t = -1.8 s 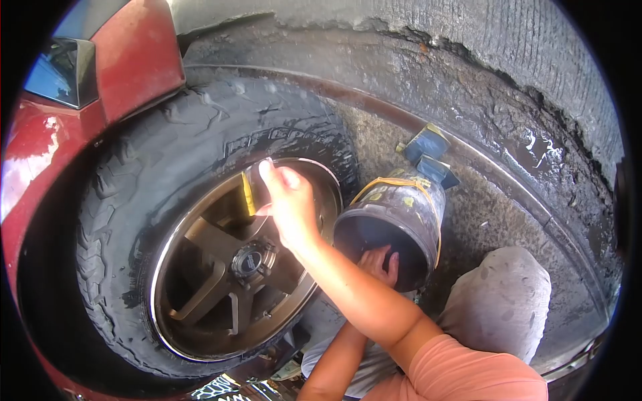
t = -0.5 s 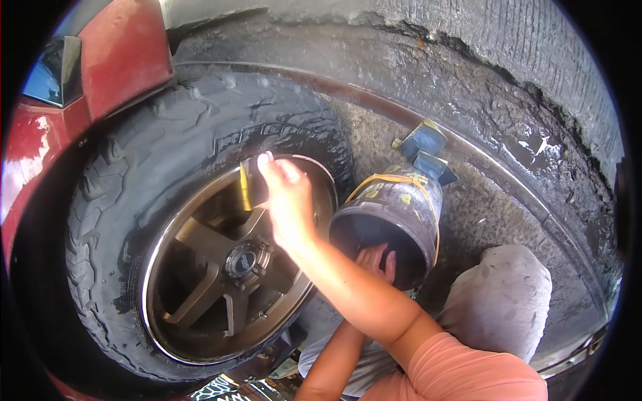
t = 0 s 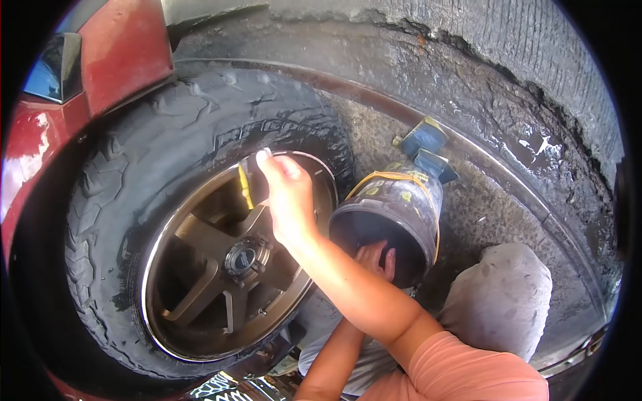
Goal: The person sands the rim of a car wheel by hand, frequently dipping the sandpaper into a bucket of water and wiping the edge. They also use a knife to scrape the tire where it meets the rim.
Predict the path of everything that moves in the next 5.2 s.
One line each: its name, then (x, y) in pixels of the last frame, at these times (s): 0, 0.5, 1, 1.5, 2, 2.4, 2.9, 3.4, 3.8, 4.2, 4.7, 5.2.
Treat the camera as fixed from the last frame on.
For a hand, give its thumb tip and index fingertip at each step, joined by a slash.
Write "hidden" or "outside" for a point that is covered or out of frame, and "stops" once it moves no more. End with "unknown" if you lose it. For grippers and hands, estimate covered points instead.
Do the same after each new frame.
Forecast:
folded dark sandpaper with yellow backing: (253, 180) (247, 185) (232, 196) (217, 199) (240, 184) (237, 192) (293, 167) (401, 112) (399, 114) (350, 125) (335, 130) (247, 183)
left hand: (389, 250)/(385, 242) (389, 250)/(384, 243) (389, 252)/(384, 245) (391, 251)/(386, 244) (389, 251)/(384, 243) (390, 253)/(384, 246) (390, 252)/(383, 239) (231, 245)/(211, 192) (312, 205)/(317, 162) (390, 260)/(386, 245) (333, 229)/(331, 223) (196, 207)/(208, 179)
right hand: (263, 149)/(257, 171) (258, 153)/(249, 172) (246, 161)/(241, 182) (229, 168)/(219, 187) (256, 154)/(244, 174) (252, 158)/(244, 175) (311, 138)/(300, 148) (440, 103)/(410, 96) (434, 100)/(411, 98) (375, 99)/(364, 102) (345, 108)/(340, 110) (256, 154)/(247, 171)

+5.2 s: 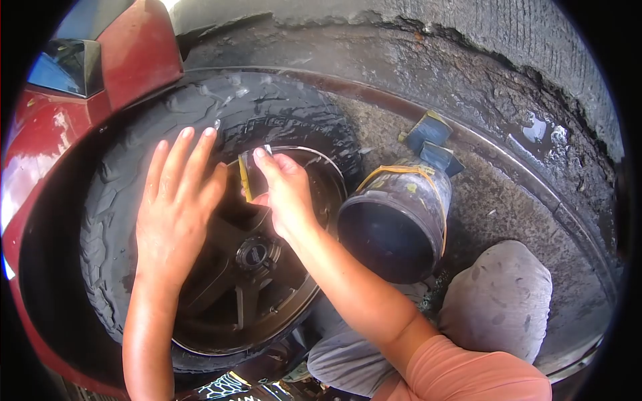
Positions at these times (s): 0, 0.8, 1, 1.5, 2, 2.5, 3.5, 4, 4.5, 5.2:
folded dark sandpaper with yellow backing: (254, 175) (261, 169) (268, 167) (317, 142) (357, 124) (379, 99) (433, 170) (373, 247) (427, 218) (332, 169)
gray bucket with yellow handle: (394, 221) (394, 221) (394, 221) (394, 221) (394, 221) (394, 221) (393, 232) (428, 241) (447, 222) (447, 222)
left hand: (204, 193)/(215, 168) (205, 192)/(215, 172) (205, 193)/(216, 172) (213, 194)/(223, 161) (296, 192)/(300, 149) (402, 259)/(399, 251) (369, 256)/(366, 235) (410, 262)/(411, 240) (394, 265)/(395, 241) (318, 268)/(317, 249)
right hand: (261, 148)/(254, 164) (267, 146)/(258, 159) (282, 142)/(270, 158) (338, 122)/(324, 132) (375, 109)/(364, 117) (400, 83)/(393, 83) (441, 144)/(438, 147) (373, 241)/(364, 224) (431, 250)/(434, 209) (327, 173)/(330, 164)

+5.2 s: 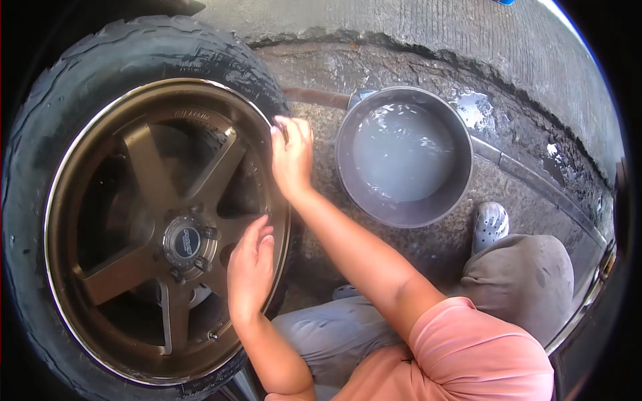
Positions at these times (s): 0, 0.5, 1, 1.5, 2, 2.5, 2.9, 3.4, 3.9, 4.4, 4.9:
folded dark sandpaper with yellow backing: (280, 126) (264, 116) (263, 116) (261, 113) (257, 112) (276, 135) (277, 137) (268, 120) (283, 144) (286, 155) (378, 138)
left hand: (267, 238)/(264, 219) (271, 242)/(266, 224) (272, 240)/(267, 223) (273, 231)/(269, 213) (276, 230)/(271, 212) (277, 226)/(273, 209) (278, 225)/(274, 207) (282, 223)/(280, 210) (326, 256)/(325, 259) (397, 299)/(394, 288) (321, 246)/(312, 233)
right hand: (274, 132)/(279, 121) (261, 121)/(263, 115) (259, 119)/(261, 113) (259, 119)/(259, 112) (255, 119)/(256, 109) (273, 136)/(273, 127) (275, 138)/(274, 130) (269, 125)/(269, 118) (276, 152)/(280, 137) (294, 158)/(277, 146) (383, 139)/(381, 132)

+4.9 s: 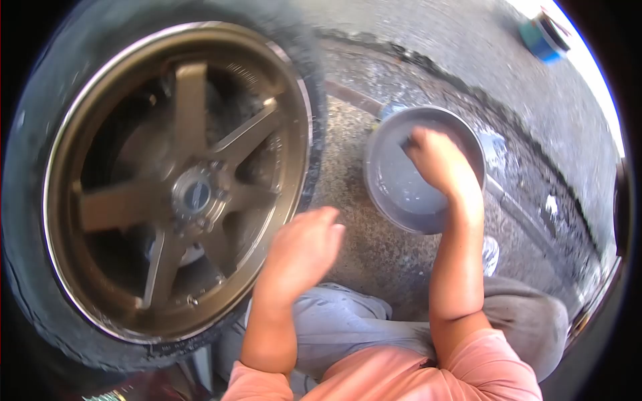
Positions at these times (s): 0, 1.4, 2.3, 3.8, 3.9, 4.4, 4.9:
folded dark sandpaper with yellow backing: (408, 145) (312, 120) (313, 125) (311, 171) (317, 176) (312, 195) (311, 165)
left hand: (338, 228)/(331, 214) (301, 210)/(297, 198) (303, 208)/(298, 197) (309, 120)/(320, 84) (301, 120)/(316, 83) (358, 179)/(365, 164) (408, 175)/(407, 169)
right hand: (413, 148)/(412, 142) (311, 128)/(314, 122) (311, 131)/(313, 124) (314, 164)/(307, 166) (321, 166)/(308, 172) (304, 191)/(299, 193) (316, 149)/(310, 154)

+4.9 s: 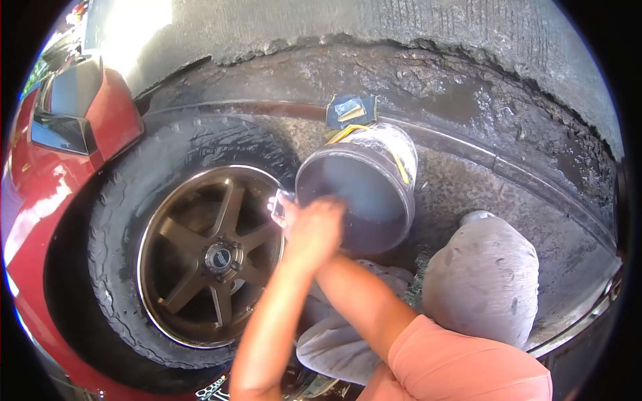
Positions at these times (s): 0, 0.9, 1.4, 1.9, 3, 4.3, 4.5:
folded dark sandpaper with yellow backing: (281, 206) (262, 185) (257, 184) (264, 189) (275, 190) (264, 183) (235, 180)
left hand: (332, 218)/(337, 205) (161, 284)/(149, 246) unknown
right hand: (278, 193)/(278, 195) (271, 172)/(266, 178) (263, 168)/(261, 176) (272, 173)/(269, 181) (276, 177)/(274, 184) (266, 166)/(265, 174) (244, 162)/(244, 170)

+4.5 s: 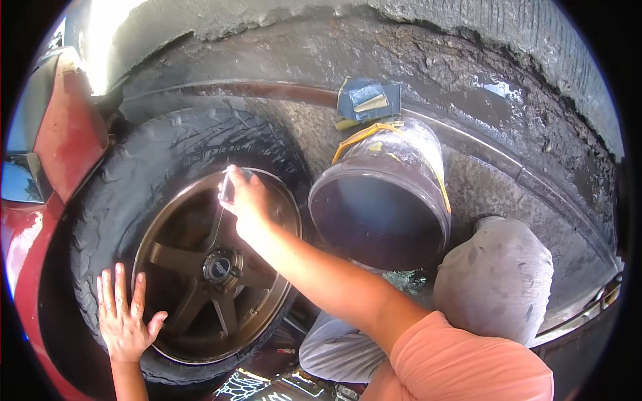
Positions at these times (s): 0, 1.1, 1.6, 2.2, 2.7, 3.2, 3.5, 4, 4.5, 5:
folded dark sandpaper with yellow backing: (230, 186) (264, 186) (278, 190) (340, 87) (321, 98) (300, 95) (347, 78) (367, 57) (310, 66) (155, 77)
left hand: (162, 313)/(136, 274) (163, 313)/(135, 273) (161, 312)/(136, 273) (235, 214)/(232, 174) (286, 216)/(285, 190) (394, 231)/(392, 227) (361, 252)/(358, 249) (270, 207)/(272, 179) (303, 222)/(296, 206) (337, 229)/(320, 215)
right hand: (240, 164)/(240, 172) (265, 168)/(264, 178) (276, 176)/(275, 183) (350, 66)/(345, 69) (318, 87)/(321, 83) (297, 57)/(293, 37) (359, 27)/(344, 6) (395, 33)/(375, 3) (330, 29)/(316, 5) (153, 169)/(182, 35)

